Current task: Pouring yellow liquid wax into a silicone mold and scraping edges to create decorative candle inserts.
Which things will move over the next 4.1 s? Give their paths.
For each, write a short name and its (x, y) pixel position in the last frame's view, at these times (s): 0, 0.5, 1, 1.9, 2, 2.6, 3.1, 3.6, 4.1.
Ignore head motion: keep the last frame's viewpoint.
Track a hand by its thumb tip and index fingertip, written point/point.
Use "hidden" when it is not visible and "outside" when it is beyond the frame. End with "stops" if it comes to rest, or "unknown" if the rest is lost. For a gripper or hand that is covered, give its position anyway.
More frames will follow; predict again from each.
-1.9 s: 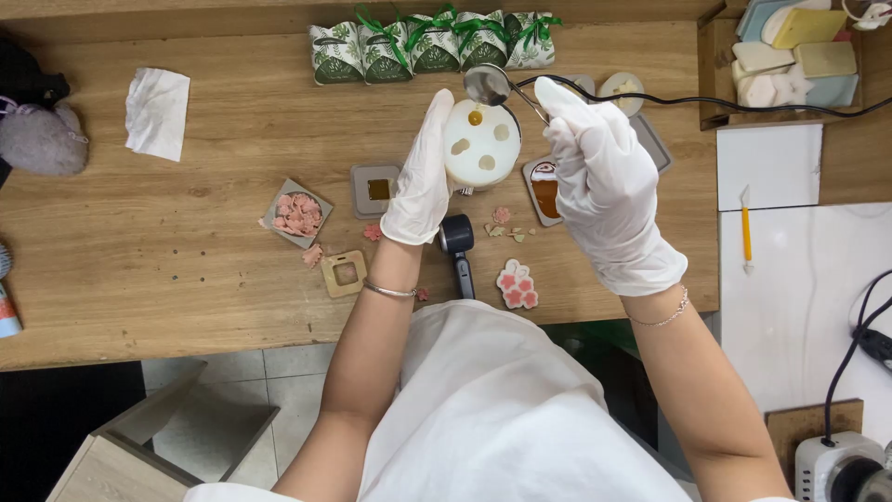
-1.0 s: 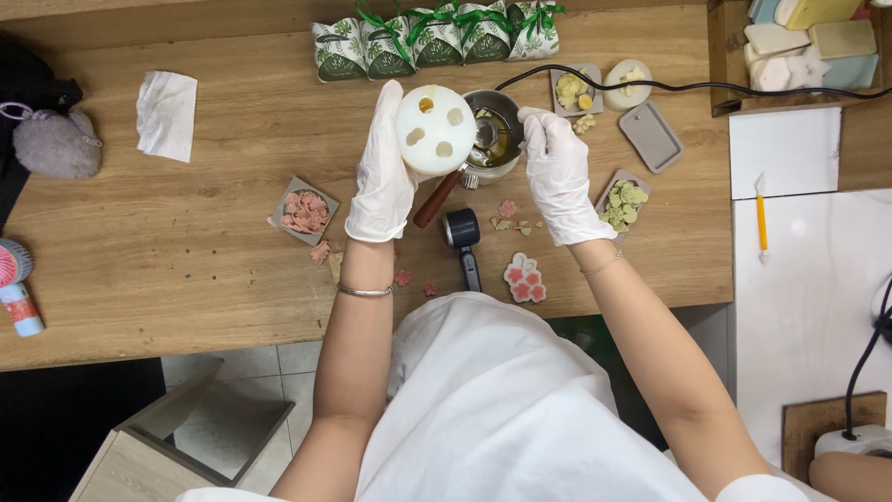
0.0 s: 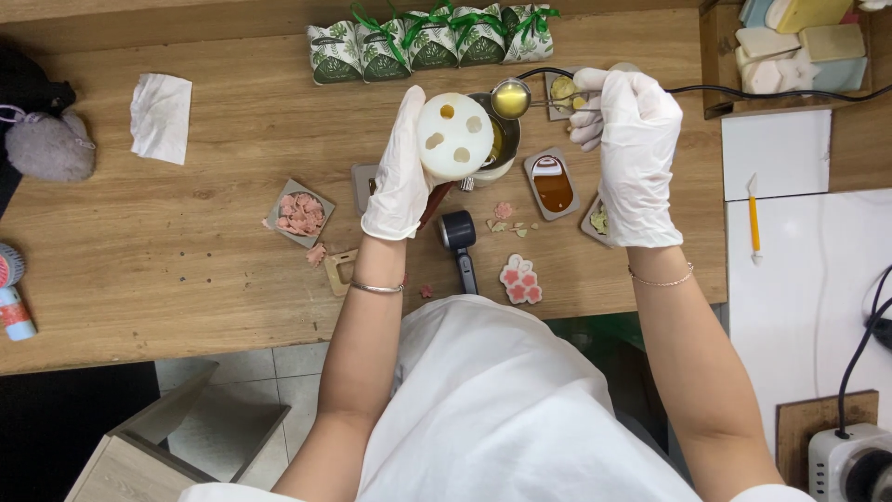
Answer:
round white silicone mold: (454, 137) (478, 141) (484, 140) (484, 137) (484, 136) (478, 133) (444, 124) (443, 126) (451, 128)
small metal ladle spoon: (525, 99) (508, 92) (507, 95) (506, 89) (507, 89) (520, 82) (492, 142) (497, 141) (525, 100)
left hand: (409, 102)/(428, 87) (429, 123)/(442, 95) (451, 136)/(450, 94) (441, 119)/(450, 87) (441, 119)/(450, 86) (430, 118)/(442, 86) (398, 88)/(428, 82) (396, 91)/(422, 80) (406, 90)/(443, 88)
right hand: (615, 74)/(584, 80) (606, 61)/(573, 67) (590, 73)/(562, 71) (564, 86)/(554, 68) (561, 91)/(555, 69) (608, 78)/(590, 64) (520, 125)/(514, 120) (551, 119)/(532, 128) (614, 76)/(584, 83)

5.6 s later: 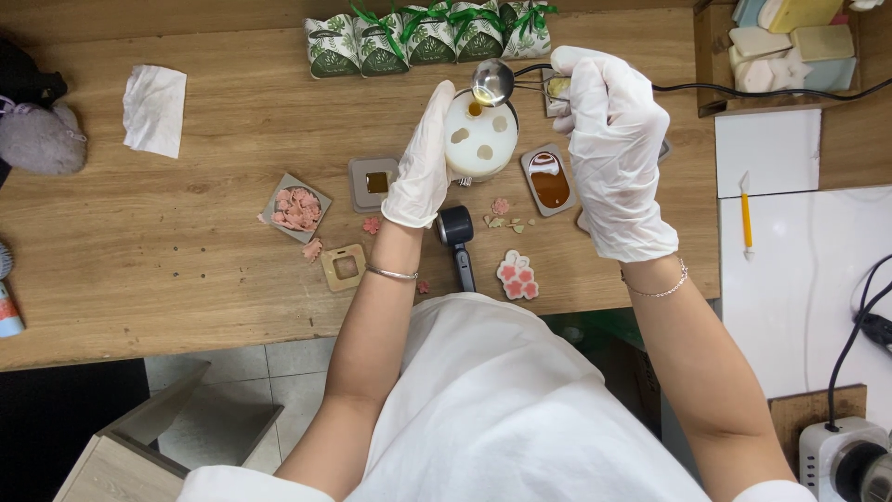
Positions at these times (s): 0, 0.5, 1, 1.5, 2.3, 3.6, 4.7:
round white silicone mold: (479, 134) (482, 133) (479, 136) (454, 139) (455, 149) (459, 154) (463, 156)
small metal ladle spoon: (507, 84) (506, 84) (542, 69) (518, 143) (515, 131) stops
yellow-handled scraper tool: (746, 218) (746, 218) (746, 218) (746, 218) (746, 218) (569, 124) (544, 119)
left hand: (433, 107)/(449, 83) (437, 108)/(452, 83) (433, 111)/(449, 87) (432, 83)/(458, 99) (426, 103)/(439, 97) (426, 120)/(442, 100) (430, 126)/(447, 105)
right hand: (580, 71)/(561, 61) (558, 88)/(552, 71) (621, 59)/(595, 58) (507, 133)/(496, 140) (723, 235)/(732, 240) (581, 135)/(569, 123) (555, 127)/(547, 124)

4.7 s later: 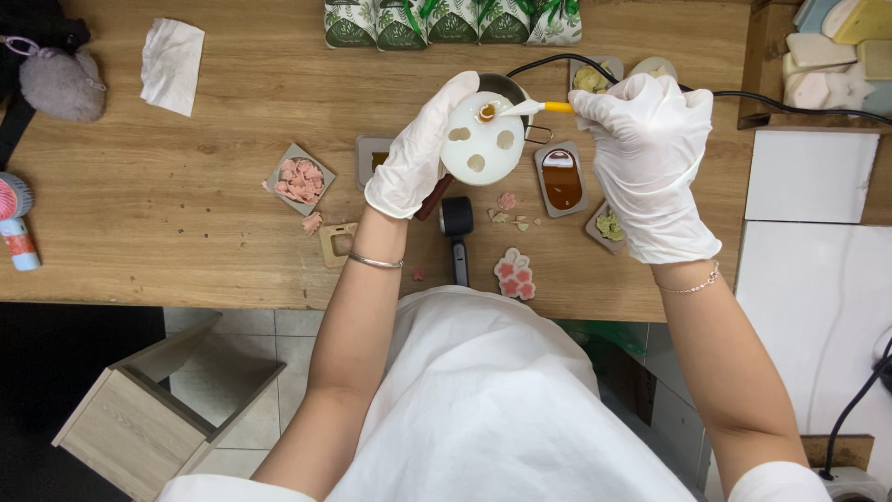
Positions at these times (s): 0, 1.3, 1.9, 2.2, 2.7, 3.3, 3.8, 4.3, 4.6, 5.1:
round white silicone mold: (482, 138) (486, 142) (438, 136) (444, 142) (449, 161) (451, 167) (441, 155) (436, 163) (435, 167) (441, 162)
yellow-handled scraper tool: (574, 107) (571, 103) (550, 170) (556, 173) (586, 165) (577, 166) (553, 169) (565, 187) (565, 166) (604, 207)
left hand: (448, 103)/(471, 79) (456, 98)/(482, 81) (414, 82)/(428, 72) (426, 87)/(440, 82) (448, 100)/(460, 100) (456, 101)/(464, 112) (438, 95)/(449, 101) (424, 109)/(440, 106) (420, 115)/(437, 111) (426, 110)/(444, 106)
right hand: (587, 116)/(577, 113) (581, 120)/(573, 102) (542, 165)/(548, 166) (548, 172)/(552, 175) (578, 179)/(575, 155) (567, 172)/(555, 162) (543, 172)/(537, 165) (563, 191)/(557, 187) (563, 171)/(553, 170) (606, 215)/(601, 204)

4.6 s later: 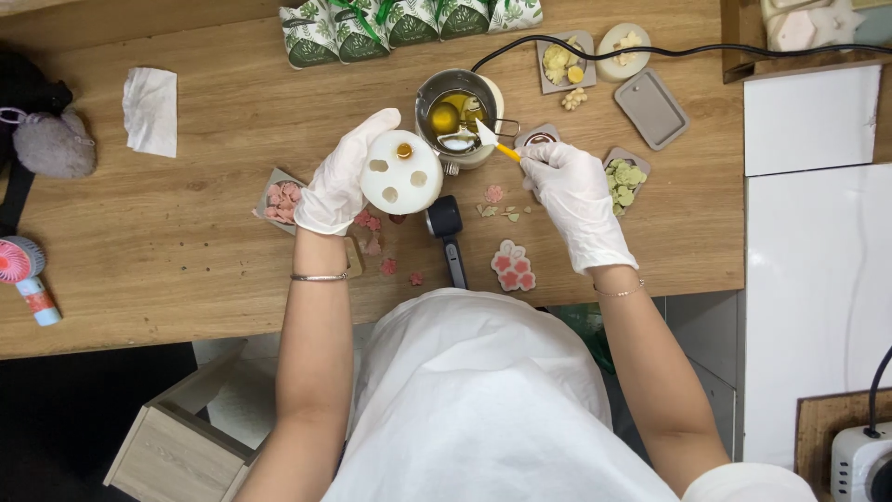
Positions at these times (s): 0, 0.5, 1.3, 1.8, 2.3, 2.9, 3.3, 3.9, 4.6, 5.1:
small metal ladle spoon: (461, 120) (461, 120) (461, 120) (414, 107) (437, 112) (444, 127) (440, 125) (429, 97) (453, 104) (454, 100)
yellow-handled scraper tool: (520, 158) (571, 192) (702, 199) stops
left hand: (376, 124)/(396, 115) (379, 119)/(401, 110) (368, 141)/(390, 120) (341, 153)/(358, 127) (337, 155)/(356, 129) (351, 160)/(372, 134) (362, 161)/(385, 135) (362, 158)/(385, 132) (360, 146)/(378, 119) (358, 140)/(379, 113)
right hand: (523, 161)/(516, 160) (577, 199)/(573, 187) (549, 149)/(586, 103) (435, 83)/(438, 65) (453, 84)/(471, 84) (455, 78)/(467, 78) (450, 77)/(466, 80) (453, 68)/(461, 74) (486, 92)/(485, 85) (513, 74)/(501, 80)

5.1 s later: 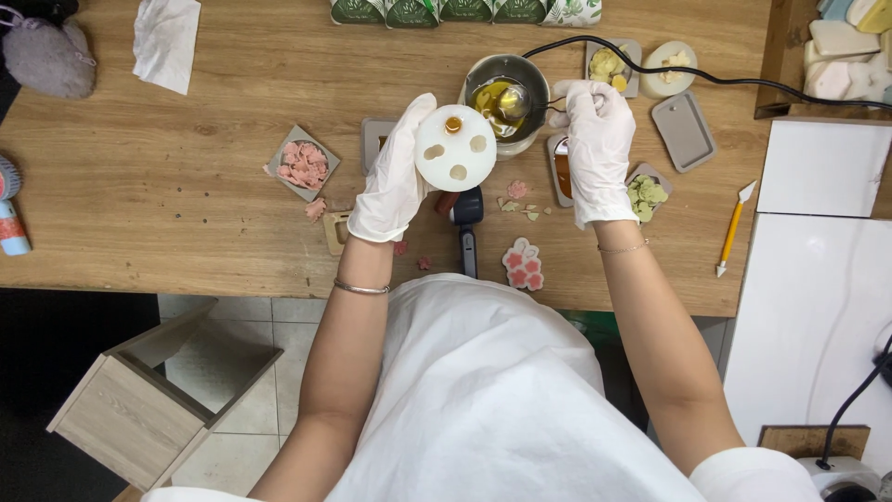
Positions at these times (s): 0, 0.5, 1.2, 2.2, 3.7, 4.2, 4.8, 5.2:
round white silicone mold: (456, 148) (465, 125) (488, 107) (474, 102) (459, 107) (479, 104) (480, 104) (467, 103)
small metal ladle spoon: (523, 100) (546, 84) (542, 75) (566, 55) (535, 71) (529, 71) (530, 66) (551, 55)
left hand: (410, 121)/(430, 98) (420, 92)/(443, 75) (437, 75)/(470, 63) (427, 70)/(464, 61) (414, 77)/(444, 66) (432, 74)/(463, 66) (429, 76)/(463, 60) (420, 73)/(455, 61)
right hand: (576, 87)/(561, 90) (632, 64)/(602, 73) (620, 66)/(594, 65) (618, 76)/(609, 61) (626, 41)/(598, 52) (605, 54)/(580, 55) (573, 82)/(567, 69) (600, 71)/(588, 57)

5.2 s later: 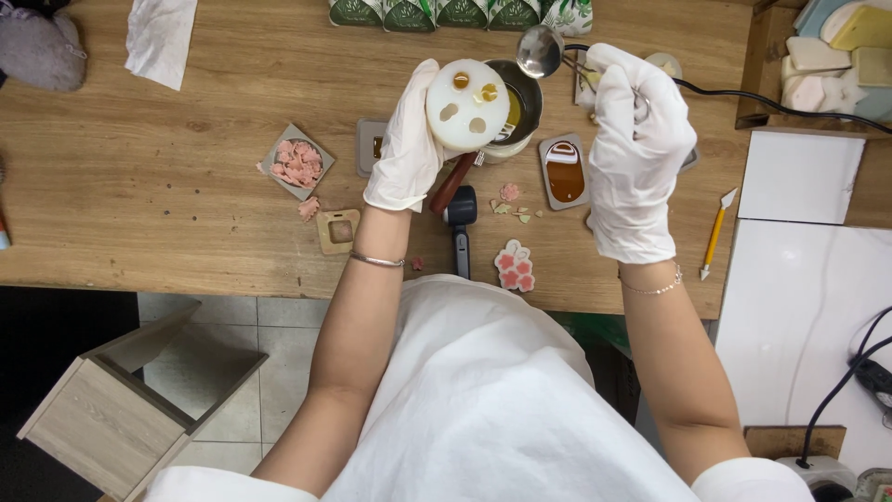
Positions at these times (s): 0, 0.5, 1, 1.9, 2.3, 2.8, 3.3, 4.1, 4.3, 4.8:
round white silicone mold: (467, 103) (438, 103) (451, 106) (469, 104) (457, 101) (436, 101) (437, 103) (461, 106) (470, 108) (473, 107)
small metal ladle spoon: (553, 57) (515, 104) (532, 91) (518, 72) (537, 61) (504, 115) (510, 115) (531, 71) (528, 76) (521, 73)
left hand: (423, 72)/(456, 62) (393, 70)/(430, 69) (408, 75)/(442, 69) (425, 72)/(460, 63) (410, 68)/(449, 63) (391, 68)/(428, 67) (394, 70)/(431, 71) (418, 76)/(448, 69) (425, 75)/(459, 69) (427, 75)/(465, 66)
right hand: (602, 73)/(591, 59) (549, 90)/(541, 90) (608, 69)/(583, 77) (557, 99)/(553, 77) (598, 74)/(584, 58) (528, 95)/(523, 96) (541, 91)/(534, 97) (624, 44)/(592, 52) (602, 61)/(578, 62) (556, 104)/(552, 79)

